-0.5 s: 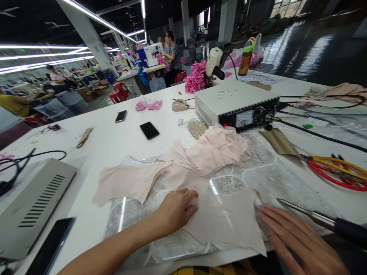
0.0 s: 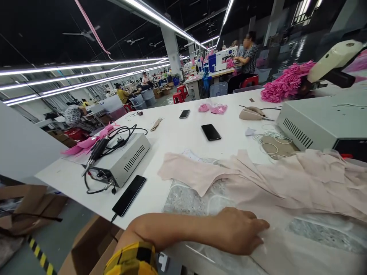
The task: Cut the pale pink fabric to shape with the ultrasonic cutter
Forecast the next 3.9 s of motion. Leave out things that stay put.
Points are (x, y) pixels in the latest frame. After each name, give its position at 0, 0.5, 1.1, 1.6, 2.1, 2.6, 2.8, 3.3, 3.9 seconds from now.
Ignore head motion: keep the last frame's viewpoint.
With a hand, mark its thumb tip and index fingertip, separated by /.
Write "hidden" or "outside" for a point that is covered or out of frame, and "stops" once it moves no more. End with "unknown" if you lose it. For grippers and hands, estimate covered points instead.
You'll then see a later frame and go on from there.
pale pink fabric piece: (284, 252) (208, 209) (207, 203) (207, 203) (207, 203) (207, 203) (207, 203) hidden hidden
pale pink fabric piece: hidden hidden (248, 192) (256, 191) (262, 195) (264, 189) (269, 184) (334, 265) outside
left hand: (262, 245)/(267, 230) (166, 191)/(175, 197) (257, 182)/(262, 178) (265, 180)/(266, 175) (286, 196)/(270, 176) (282, 177)/(282, 168) (295, 168)/(295, 158) (288, 252)/(285, 245) (287, 262)/(269, 240)

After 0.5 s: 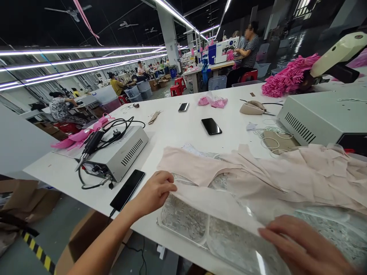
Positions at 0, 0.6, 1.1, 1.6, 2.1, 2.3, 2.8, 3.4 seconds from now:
pale pink fabric piece: hidden (249, 185) (256, 184) (262, 187) (265, 182) (271, 176) (331, 252) (343, 269)
left hand: (166, 186)/(176, 192) (259, 175)/(263, 171) (265, 173)/(266, 168) (287, 188)/(270, 169) (283, 170)/(282, 161) (298, 160)/(297, 151) (288, 241)/(285, 234) (288, 251)/(271, 230)
right hand: (278, 241)/(263, 234) (312, 217)/(303, 211) (309, 192)/(303, 183) (305, 179)/(306, 181) (296, 176)/(305, 167) (291, 157)/(298, 150) outside outside

